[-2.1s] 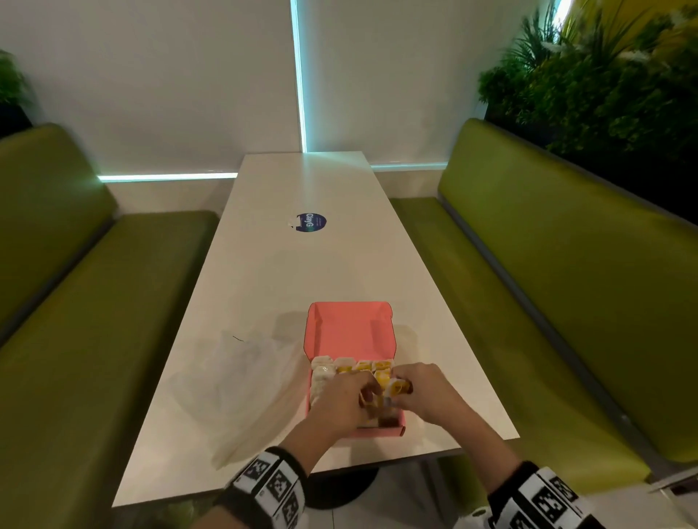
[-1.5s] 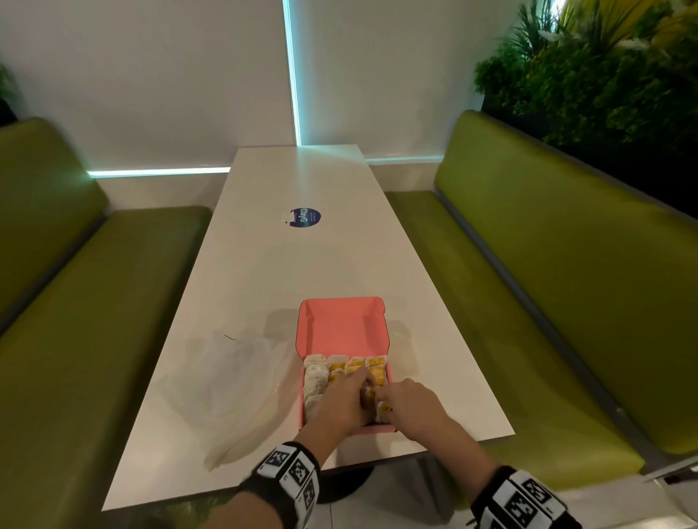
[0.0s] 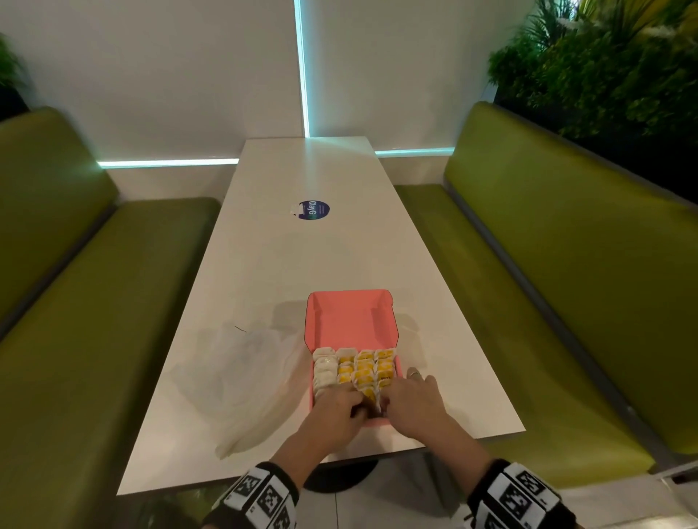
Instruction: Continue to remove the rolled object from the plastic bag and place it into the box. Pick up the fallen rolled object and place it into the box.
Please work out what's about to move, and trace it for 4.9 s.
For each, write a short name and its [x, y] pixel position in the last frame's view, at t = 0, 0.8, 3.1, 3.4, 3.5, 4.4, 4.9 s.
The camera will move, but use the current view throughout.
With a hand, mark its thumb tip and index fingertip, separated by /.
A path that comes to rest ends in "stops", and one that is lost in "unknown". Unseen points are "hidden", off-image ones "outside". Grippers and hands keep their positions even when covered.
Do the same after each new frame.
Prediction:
rolled white tea bag with yellow tag: hidden hidden outside outside outside outside [282, 520]
left hand: [364, 401]/[374, 399] [319, 415]/[317, 409] outside outside outside outside outside
right hand: [391, 398]/[387, 399] [391, 417]/[385, 414] outside outside outside outside [282, 528]/[276, 523]

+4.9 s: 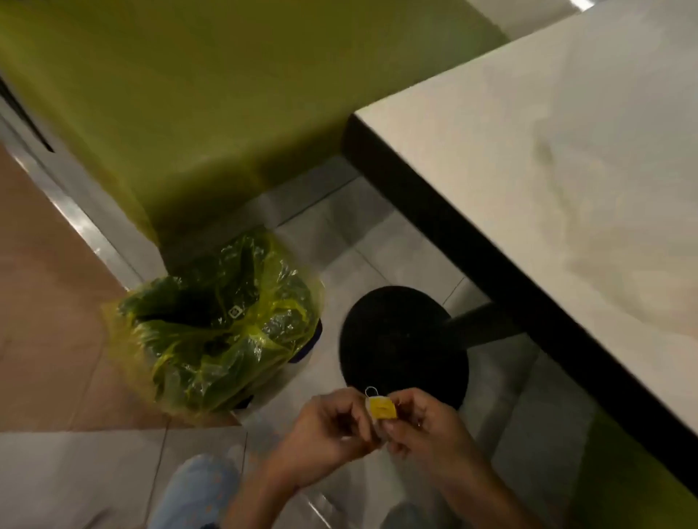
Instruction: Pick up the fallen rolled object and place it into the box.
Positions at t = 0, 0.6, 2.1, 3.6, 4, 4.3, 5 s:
rolled white tea bag with yellow tag: [381, 411] outside hidden hidden hidden hidden hidden

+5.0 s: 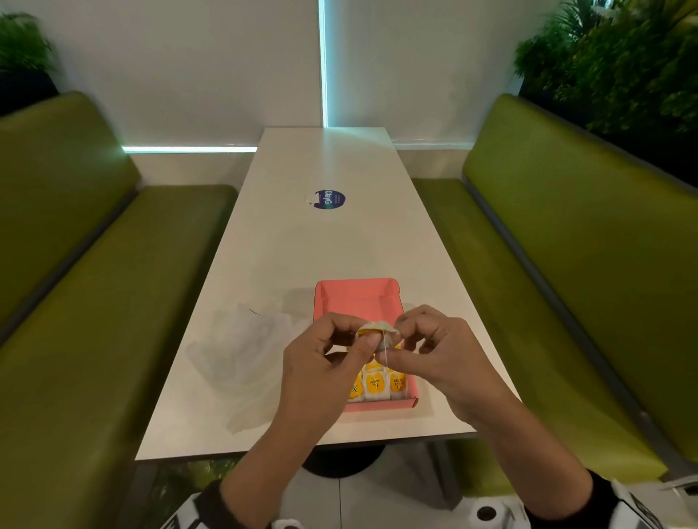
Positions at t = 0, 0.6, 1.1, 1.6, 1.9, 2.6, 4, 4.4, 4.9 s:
pink cardboard box: [360, 316] [360, 316] [360, 316] [360, 316] [360, 316] [360, 316] [357, 338] stops
rolled white tea bag with yellow tag: [377, 334] [383, 329] [392, 342] [393, 341] [392, 329] [398, 330] [357, 390] [354, 392] [350, 392]
left hand: [374, 334]/[375, 331] [376, 319]/[383, 325] [391, 341]/[393, 342] [403, 345]/[399, 348] [397, 354]/[395, 341] [399, 343]/[401, 325] [342, 380]/[350, 362] [337, 373]/[344, 369] [340, 369]/[347, 369]
right hand: [373, 358]/[385, 349] [384, 363]/[390, 348] [396, 329]/[398, 325] [393, 335]/[400, 318] [386, 323]/[394, 323] [393, 322]/[400, 318] [360, 387]/[356, 391] [359, 386]/[357, 392] [355, 388]/[366, 399]

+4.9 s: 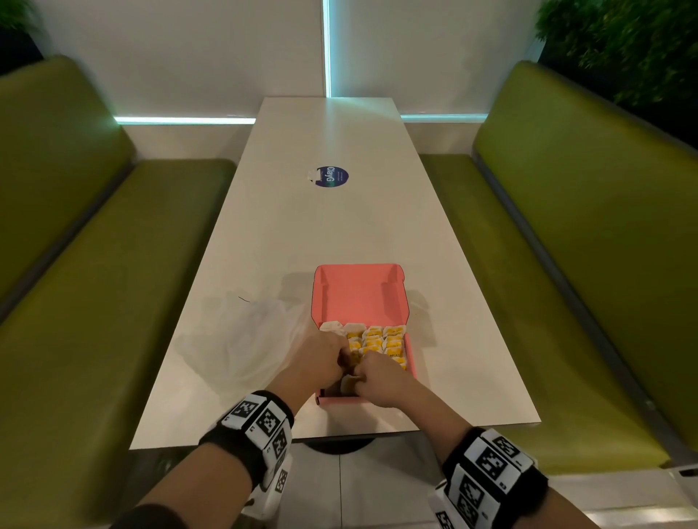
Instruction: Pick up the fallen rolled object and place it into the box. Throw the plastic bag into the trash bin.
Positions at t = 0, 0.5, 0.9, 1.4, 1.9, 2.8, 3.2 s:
pink cardboard box: [362, 329] [362, 329] [362, 329] [357, 284] [349, 254] [343, 258] [343, 258]
translucent white plastic bag: [240, 347] [240, 347] [240, 347] [240, 347] [240, 347] [281, 373] [231, 400]
rolled white tea bag with yellow tag: [350, 383] [339, 287] stops
left hand: [340, 359]/[348, 358] [329, 362]/[331, 358] [340, 404]/[336, 391] [317, 326]/[320, 326] [314, 294]/[319, 293] [279, 343]/[288, 328] [224, 474]/[209, 346]
right hand: [355, 380]/[367, 392] [369, 368]/[359, 352] [384, 380]/[375, 379] [397, 332]/[391, 335] [392, 293]/[384, 299] [306, 348]/[304, 309] [281, 363]/[267, 312]

